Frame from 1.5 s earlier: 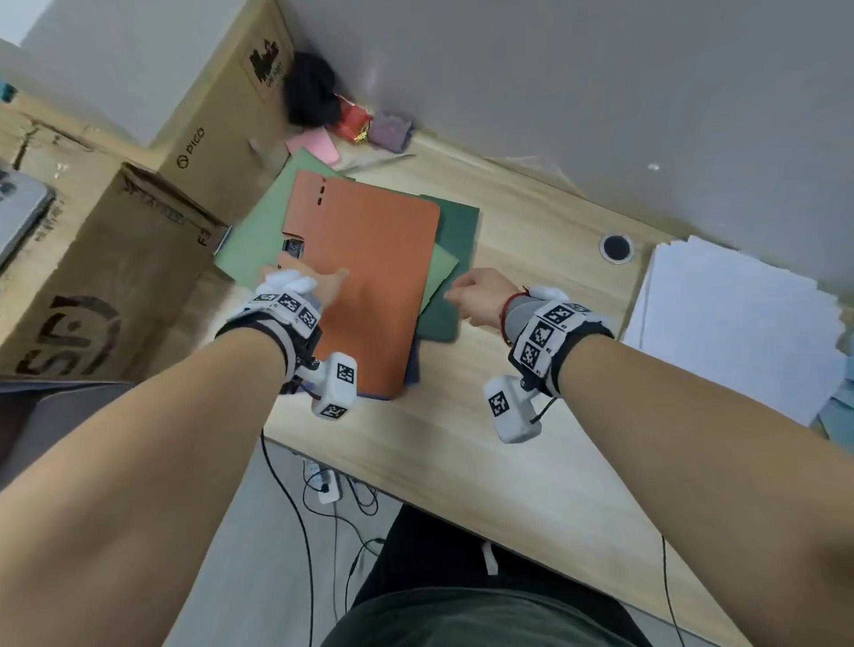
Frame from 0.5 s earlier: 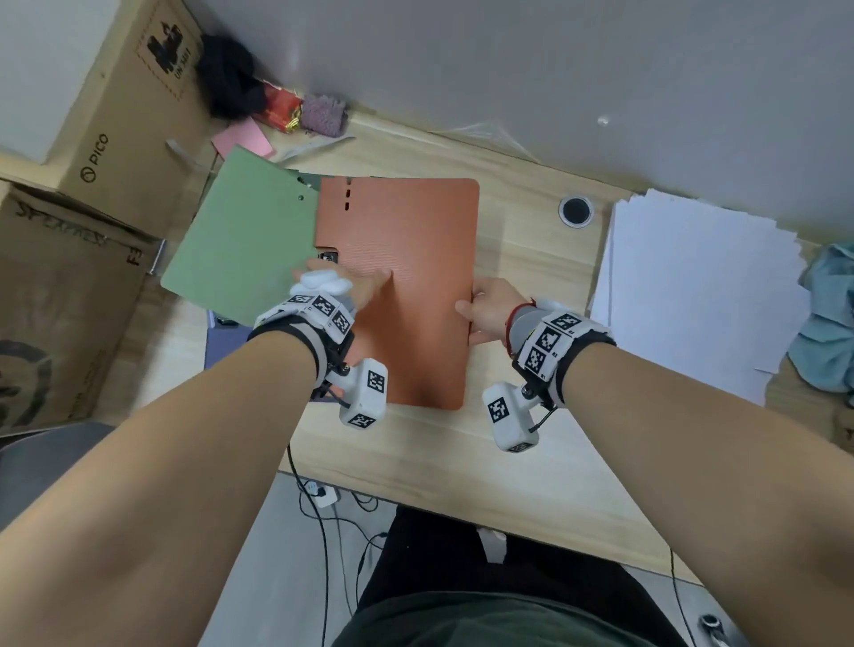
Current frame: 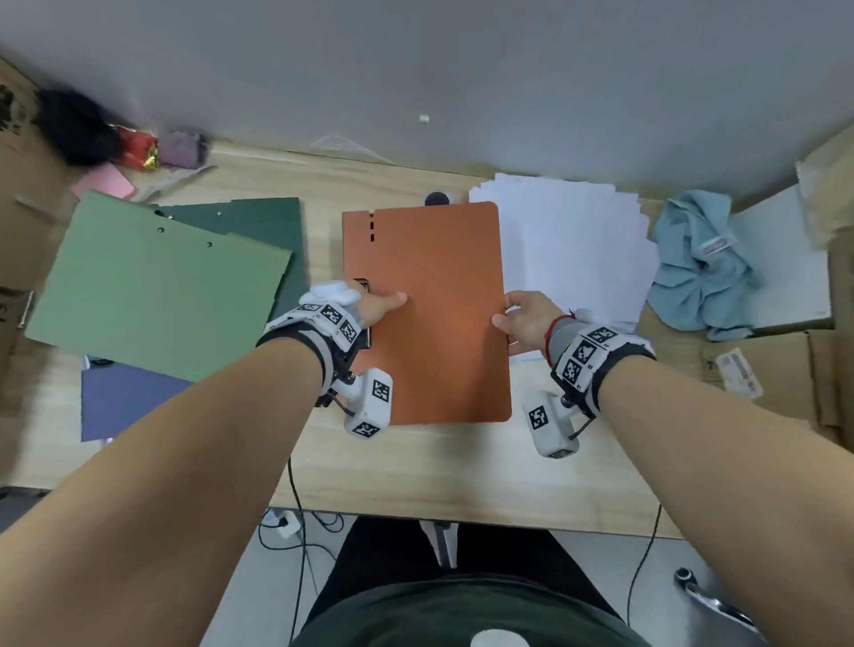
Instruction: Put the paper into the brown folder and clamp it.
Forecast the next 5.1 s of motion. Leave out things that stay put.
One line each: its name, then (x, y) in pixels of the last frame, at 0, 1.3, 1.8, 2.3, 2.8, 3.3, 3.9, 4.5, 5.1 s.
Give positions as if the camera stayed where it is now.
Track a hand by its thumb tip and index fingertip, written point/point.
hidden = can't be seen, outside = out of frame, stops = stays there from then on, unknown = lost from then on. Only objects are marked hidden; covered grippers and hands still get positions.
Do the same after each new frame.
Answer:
brown folder: (430, 313) (422, 350) (406, 353) (393, 355) stops
bunch of white paper sheets: (567, 253) (567, 253) (567, 253) (567, 253) (551, 262) (546, 258) (575, 162) (473, 232) (467, 236)
left hand: (408, 287)/(356, 306) (369, 247)/(350, 234) unknown
right hand: (493, 321)/(492, 324) (400, 282)/(387, 303) (443, 347)/(463, 342) (553, 295)/(564, 311) (600, 282)/(629, 271) (574, 266)/(594, 265) (640, 190)/(638, 182) (525, 246)/(530, 211) (522, 247)/(524, 227)

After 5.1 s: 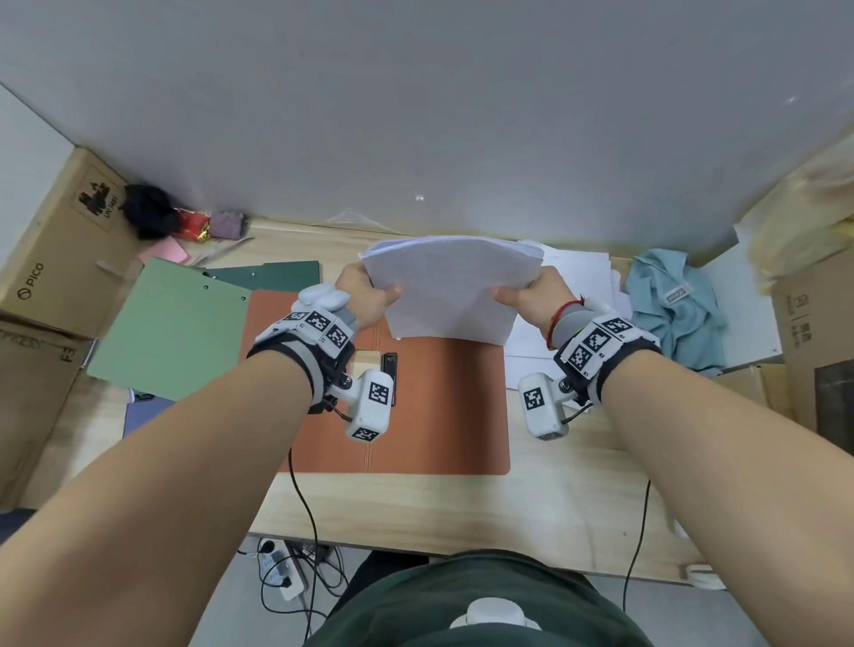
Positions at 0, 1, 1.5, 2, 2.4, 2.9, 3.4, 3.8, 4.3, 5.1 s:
brown folder: (394, 396) (394, 396) (394, 396) (394, 396) (358, 356) (359, 355) (359, 353) (363, 349) (357, 372) (334, 370)
bunch of white paper sheets: (451, 287) (444, 312) (459, 361) (458, 372) (455, 373) (441, 375) stops
left hand: (397, 288)/(390, 267) (392, 282)/(387, 282) (382, 356)/(383, 352) (395, 374)/(380, 372) (385, 372)/(384, 368) (393, 374)/(384, 368) (392, 373)/(379, 363) (395, 375)/(382, 371) (343, 361)/(293, 342) (288, 292)/(264, 322)
right hand: (492, 293)/(495, 278) (487, 293)/(488, 299) (488, 359)/(502, 363) (483, 371)/(498, 375) (481, 371)/(499, 377) (469, 372)/(488, 374) (467, 377)/(493, 376) (475, 386)/(507, 400) (415, 357)/(427, 343) (380, 355)/(404, 358)

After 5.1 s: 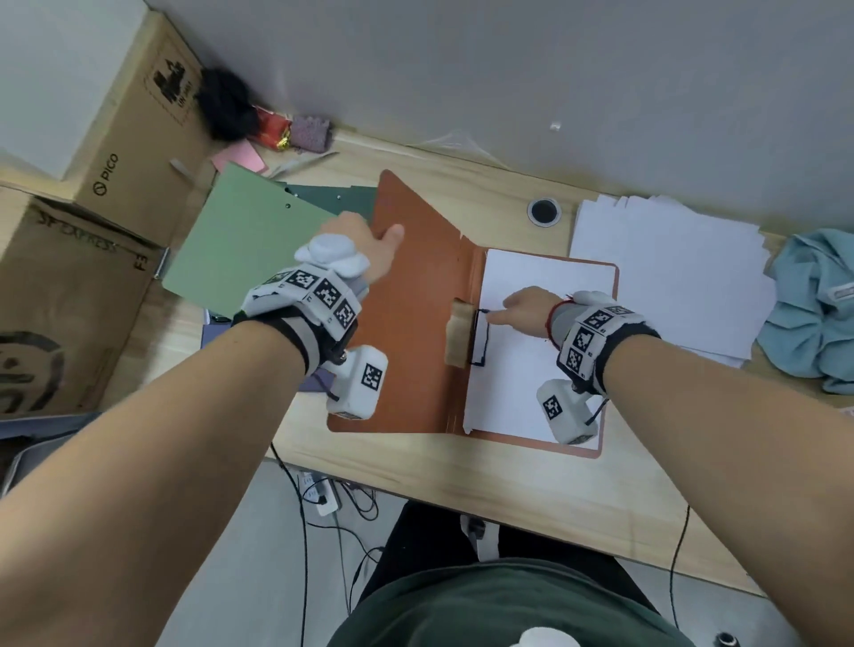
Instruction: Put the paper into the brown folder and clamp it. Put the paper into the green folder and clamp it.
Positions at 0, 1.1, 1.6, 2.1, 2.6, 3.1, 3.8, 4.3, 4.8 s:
brown folder: (447, 327) (543, 338) (508, 254) (479, 254) (487, 243) (501, 234) stops
light green folder with dark interior: (243, 243) (243, 243) (243, 243) (243, 243) (243, 243) (250, 235) (275, 249) (329, 197) (542, 216)
bunch of white paper sheets: (534, 347) (474, 336) (446, 239) (421, 239) (433, 225) stops
left hand: (402, 226)/(368, 258) (518, 320)/(462, 310) (473, 269)/(414, 289) (444, 273)/(411, 257) (452, 263)/(423, 236) (358, 241)/(348, 222) (317, 288)/(275, 282) (376, 169)/(331, 208) (509, 199)/(496, 195)
right hand: (488, 313)/(508, 319) (591, 321)/(590, 322) (552, 246)/(552, 243) (527, 263)/(538, 264) (525, 257)/(549, 249) (468, 237)/(476, 231) (352, 277)/(375, 280) (383, 259)/(392, 246) (570, 240)/(573, 240)

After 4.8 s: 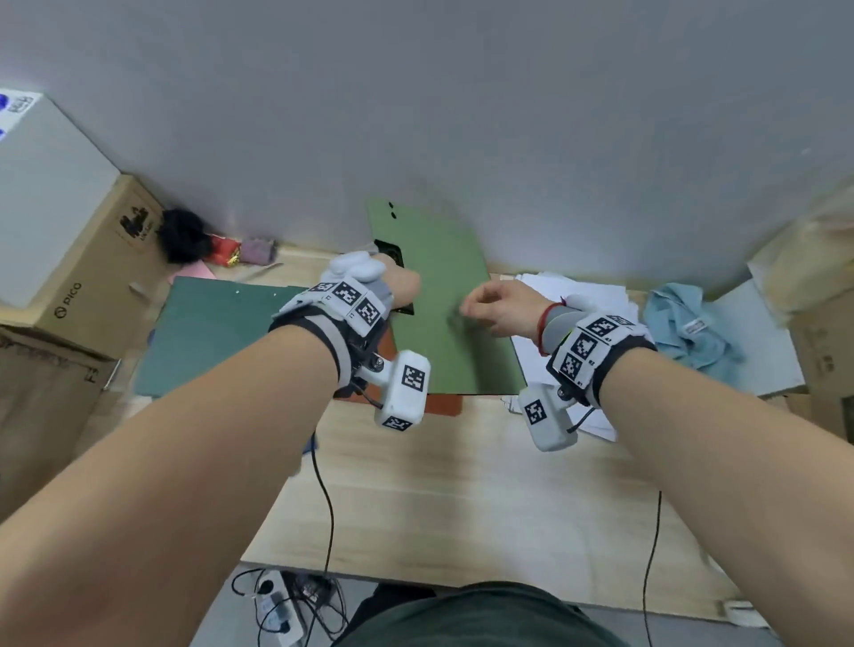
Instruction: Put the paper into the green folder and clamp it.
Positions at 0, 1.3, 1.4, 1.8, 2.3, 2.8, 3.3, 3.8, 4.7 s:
light green folder with dark interior: (444, 296) (488, 428) (485, 428) (481, 426) (480, 420) (429, 425) (426, 438) (424, 451) (424, 451)
bunch of white paper sheets: (580, 300) (580, 300) (580, 300) (580, 300) (580, 300) (580, 300) (580, 300) (580, 300) (561, 309)
left hand: (410, 285)/(401, 283) (469, 443)/(444, 442) (468, 445)/(441, 444) (478, 443)/(439, 445) (492, 323)/(460, 351) (362, 332)/(339, 281) unknown
right hand: (458, 310)/(462, 310) (545, 426)/(557, 420) (544, 426)/(560, 416) (537, 414)/(555, 416) (510, 318)/(492, 376) (451, 376)/(464, 392) (496, 404)/(504, 409) (600, 390)/(602, 374) (578, 331)/(581, 340)

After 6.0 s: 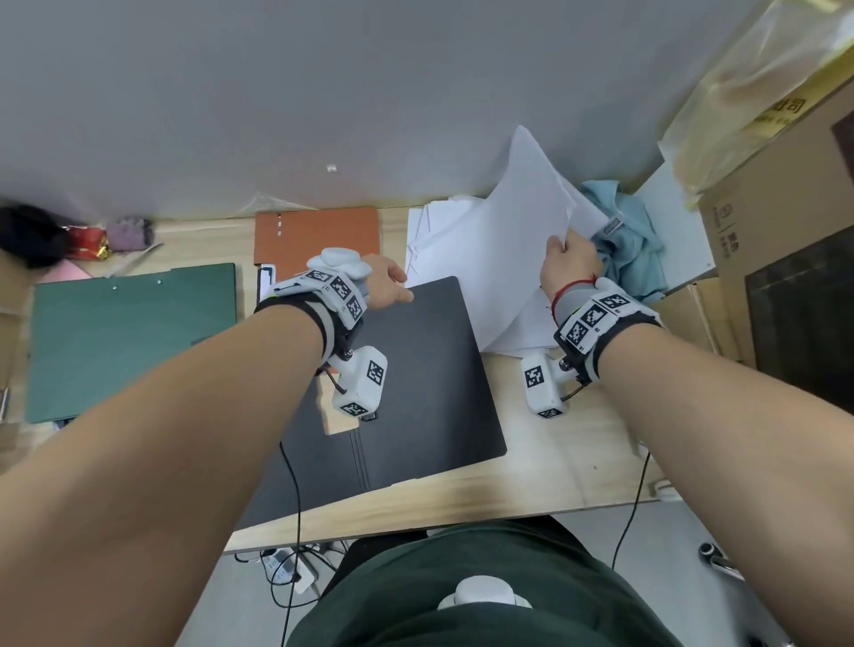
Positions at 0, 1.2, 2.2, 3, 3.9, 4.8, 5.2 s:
bunch of white paper sheets: (514, 247) (439, 218) (426, 243) (424, 318) (446, 225) (401, 247) (403, 267)
left hand: (409, 293)/(400, 277) (405, 229)/(385, 213) (384, 222)/(359, 227) (401, 276)/(385, 284) (403, 214)/(396, 222) (354, 246)/(340, 229) (354, 262)/(337, 240)
right hand: (559, 240)/(550, 244) (474, 207)/(479, 198) (498, 273)/(497, 254) (528, 267)/(535, 278) (497, 192)/(483, 190) (436, 255)/(440, 229) (438, 267)/(443, 243)

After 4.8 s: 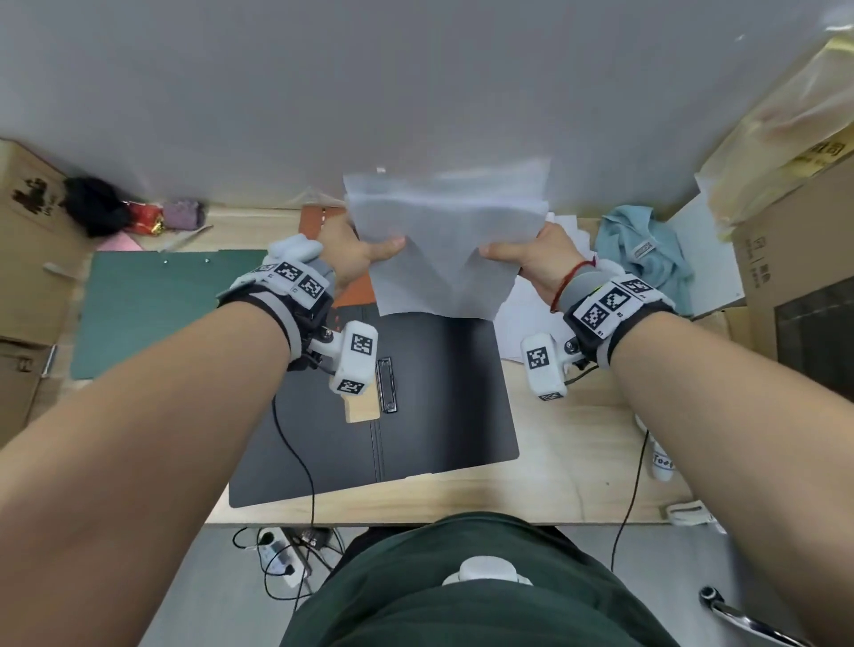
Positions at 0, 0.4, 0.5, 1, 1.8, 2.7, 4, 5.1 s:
light green folder with dark interior: (374, 400) (374, 400) (374, 400) (374, 400) (374, 400) (374, 400) (359, 369) (356, 367)
bunch of white paper sheets: (444, 247) (443, 266) (444, 272) (444, 269) (445, 273) (437, 282) (455, 373) (440, 371)
left hand: (403, 240)/(390, 224) (400, 256)/(385, 234) (398, 265)/(383, 245) (387, 266)/(381, 262) (399, 257)/(385, 265) (388, 287)/(376, 268) (396, 379)/(372, 367) (394, 380)/(380, 372)
right hand: (478, 256)/(483, 233) (478, 268)/(484, 247) (481, 278)/(483, 258) (492, 273)/(494, 267) (497, 267)/(494, 271) (466, 300)/(465, 288) (482, 361)/(501, 351) (466, 361)/(490, 352)

